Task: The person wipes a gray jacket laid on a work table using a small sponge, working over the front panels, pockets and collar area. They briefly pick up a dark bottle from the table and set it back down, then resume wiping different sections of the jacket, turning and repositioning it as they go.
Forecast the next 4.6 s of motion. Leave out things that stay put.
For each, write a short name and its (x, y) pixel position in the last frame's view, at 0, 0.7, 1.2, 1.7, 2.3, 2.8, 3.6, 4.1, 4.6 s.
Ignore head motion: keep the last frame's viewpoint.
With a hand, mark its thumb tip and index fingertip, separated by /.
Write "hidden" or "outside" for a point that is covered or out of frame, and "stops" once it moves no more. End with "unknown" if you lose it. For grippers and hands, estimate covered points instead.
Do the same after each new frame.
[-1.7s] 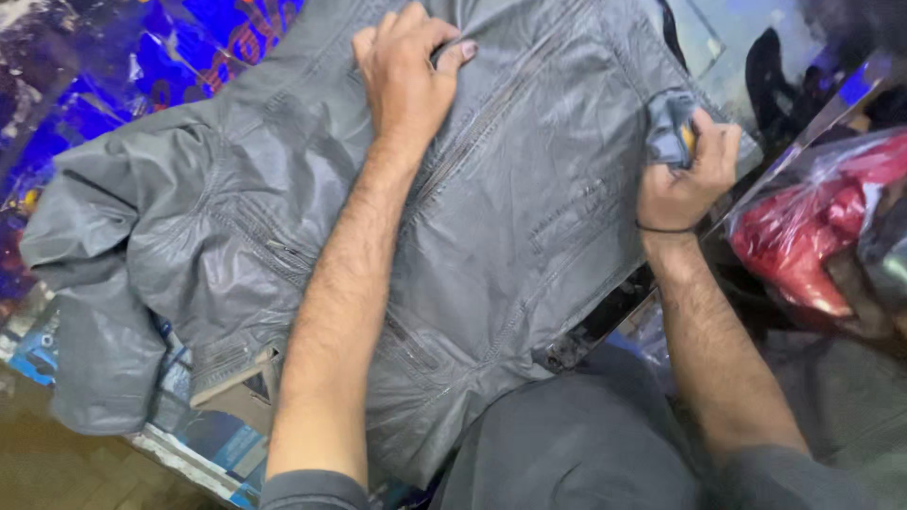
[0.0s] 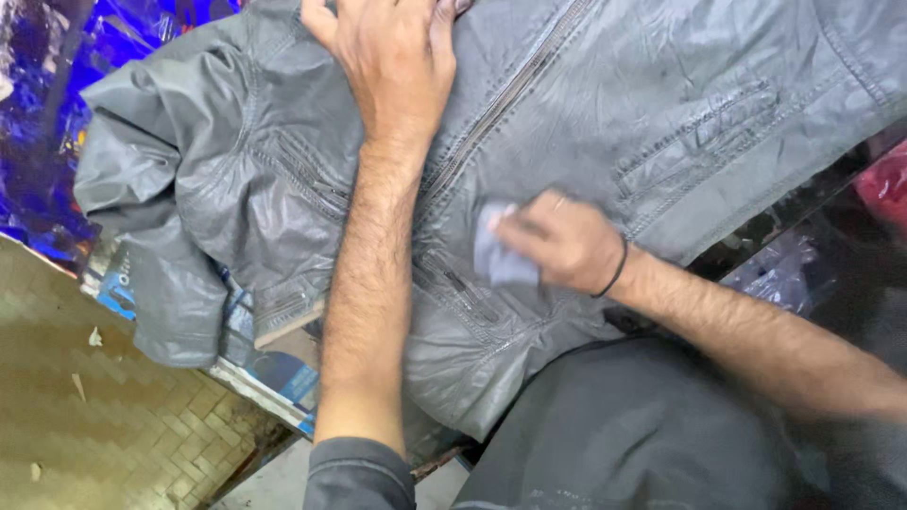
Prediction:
gray leather jacket: hidden hidden (452, 151) (467, 131) (461, 144) (463, 146) (476, 137) (464, 162) (457, 170)
sponge wrapped in blue-gray cloth: (505, 244) (579, 167) (660, 150) (567, 170) (442, 234) (578, 189) (528, 196) (456, 294) (432, 247)
right hand: (541, 201)/(530, 166) (547, 228)/(540, 188) (646, 158)/(666, 128) (553, 190)/(575, 172) (446, 262)/(428, 235) (564, 229)/(551, 203) (528, 238)/(505, 207) (485, 282)/(433, 283) (468, 255)/(424, 247)

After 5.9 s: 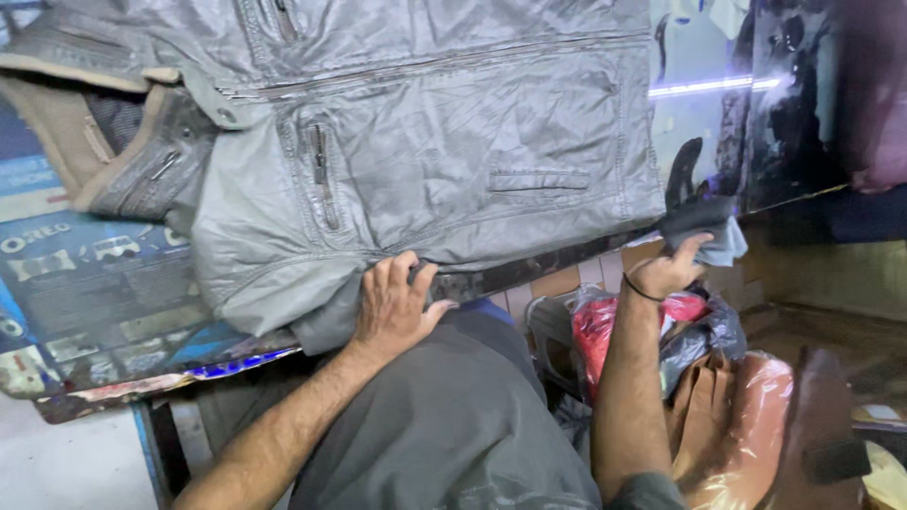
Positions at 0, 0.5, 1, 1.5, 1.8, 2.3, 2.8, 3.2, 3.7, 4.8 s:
gray leather jacket: (390, 85) (403, 44) (423, 26) outside outside outside outside (422, 9) (435, 11) (398, 40)
sponge wrapped in blue-gray cloth: (704, 231) (694, 106) (739, 108) (643, 56) (642, 47) (645, 49) (512, 143) (490, 155) (635, 119) (840, 103)
left hand: (444, 304)/(433, 265) (421, 256)/(448, 219) (459, 263)/(472, 226) (451, 221)/(447, 215) (452, 207)/(436, 203) (461, 205)/(437, 212) (445, 214)/(417, 226) (496, 240)/(485, 228) (425, 288)/(456, 235) (434, 277)/(450, 239)
right hand: (693, 235)/(723, 219) (708, 105)/(741, 109) (721, 111)/(725, 96) (658, 46)/(640, 34) (654, 42)/(639, 26) (658, 38)/(648, 20) (546, 130)/(507, 118) (510, 146)/(468, 142) (642, 115)/(612, 92) (832, 101)/(856, 90)

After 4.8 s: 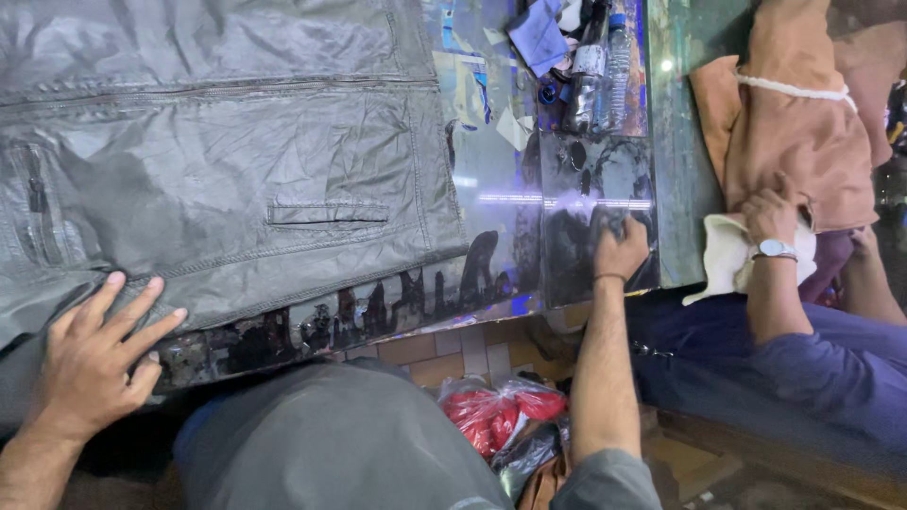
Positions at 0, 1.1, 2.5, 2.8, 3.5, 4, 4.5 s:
sponge wrapped in blue-gray cloth: (609, 224) (603, 223) (590, 228) (574, 258) (496, 232) (458, 263) (414, 259)
left hand: (152, 357)/(179, 314) (153, 354)/(179, 313) (151, 357)/(177, 310) (150, 362)/(177, 311) (216, 336)/(248, 298) (283, 309)/(306, 271) (282, 311)/(294, 246)
right hand: (603, 221)/(619, 215) (590, 217)/(605, 215) (570, 236)/(579, 230) (560, 250)/(576, 242) (511, 237)/(509, 220) (450, 259)/(463, 246) (400, 269)/(391, 243)

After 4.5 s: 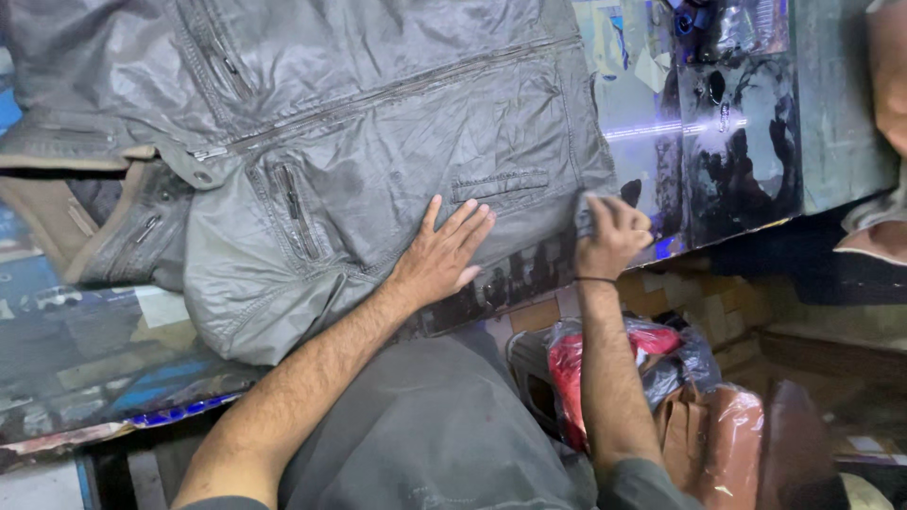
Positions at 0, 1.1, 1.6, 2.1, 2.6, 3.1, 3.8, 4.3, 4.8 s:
sponge wrapped in blue-gray cloth: (591, 214) (581, 199) (468, 263) (471, 253) (490, 247) (442, 263) (416, 287) (421, 257) (403, 244)
left hand: (477, 274)/(491, 216) (459, 274)/(475, 218) (417, 297)/(410, 229) (413, 312)/(415, 252) (375, 326)/(388, 267) (379, 327)/(376, 300) (377, 322)/(371, 306) (378, 327)/(362, 299) (374, 327)/(359, 304)
right hand: (574, 225)/(569, 202) (595, 213)/(590, 184) (489, 257)/(492, 235) (495, 258)/(482, 225) (482, 267)/(468, 241) (464, 273)/(437, 250) (432, 276)/(385, 279) (432, 278)/(413, 249) (417, 257)/(403, 235)

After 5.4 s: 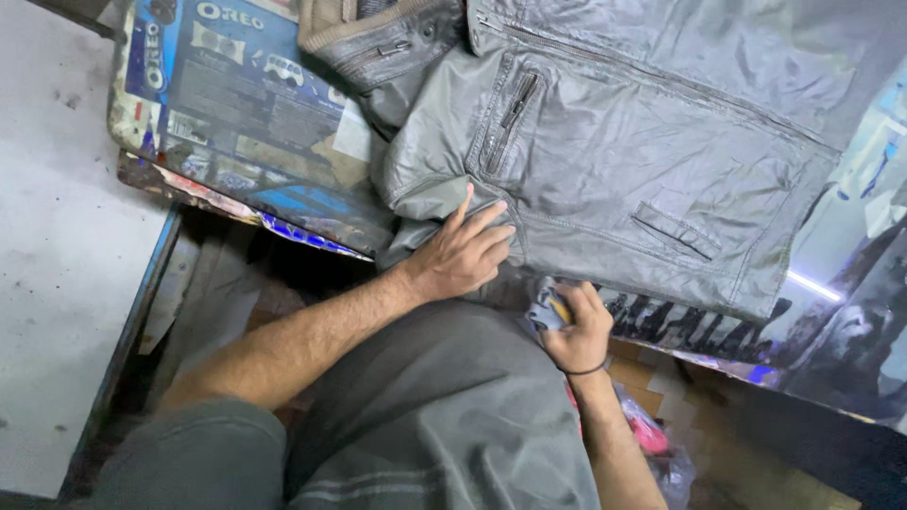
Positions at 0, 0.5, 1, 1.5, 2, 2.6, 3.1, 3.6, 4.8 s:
gray leather jacket: (624, 78) (624, 78) (624, 78) (624, 78) (624, 78) (624, 78) (624, 78) (639, 75) (605, 93)
sponge wrapped in blue-gray cloth: (548, 306) (583, 289) (579, 251) (614, 291) (632, 253) (688, 298) (718, 327) (799, 303) (765, 269)
left hand: (495, 264)/(498, 248) (489, 278)/(495, 263) (487, 281)/(497, 265) (486, 284)/(497, 267) (479, 286)/(493, 271) (474, 284)/(489, 272) (480, 282)/(493, 270) (421, 209)/(347, 180) (779, 115)/(797, 64)
right hand: (548, 304)/(557, 282) (577, 302)/(587, 273) (565, 268)/(563, 239) (610, 302)/(621, 273) (601, 261)/(632, 235) (671, 300)/(703, 291) (715, 327)/(750, 320) (796, 300)/(809, 291) (774, 272)/(775, 256)

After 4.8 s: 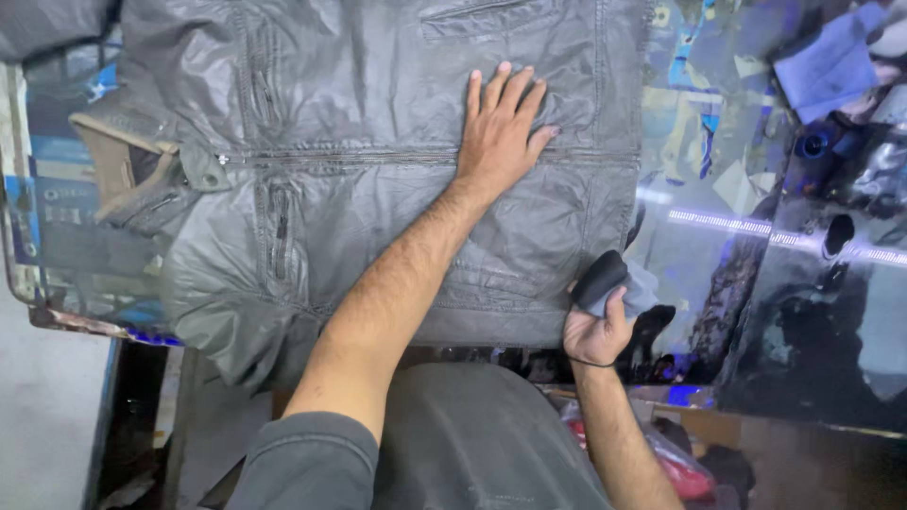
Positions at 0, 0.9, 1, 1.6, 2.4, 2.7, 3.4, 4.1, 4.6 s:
gray leather jacket: (397, 157) (370, 253) (370, 259) (374, 260) (376, 251) (373, 251) (374, 248) (409, 227) (390, 222)
sponge wrapped in blue-gray cloth: (614, 286) (553, 414) (554, 417) (564, 357) (523, 350) (545, 338) (540, 331) (612, 330) (601, 267)
left hand: (551, 133)/(538, 84) (479, 274)/(494, 233) (484, 278)/(495, 237) (522, 237)/(522, 232) (532, 235)/(527, 229) (532, 236)/(529, 228) (530, 234)/(529, 225) (144, 296)/(107, 296) (153, 256)/(144, 266)
right hand: (623, 288)/(622, 270) (558, 418)/(551, 390) (557, 423)/(547, 395) (545, 362)/(565, 332) (519, 359)/(529, 349) (529, 338)/(551, 343) (525, 335)/(543, 326) (616, 328)/(618, 309) (604, 246)/(636, 245)

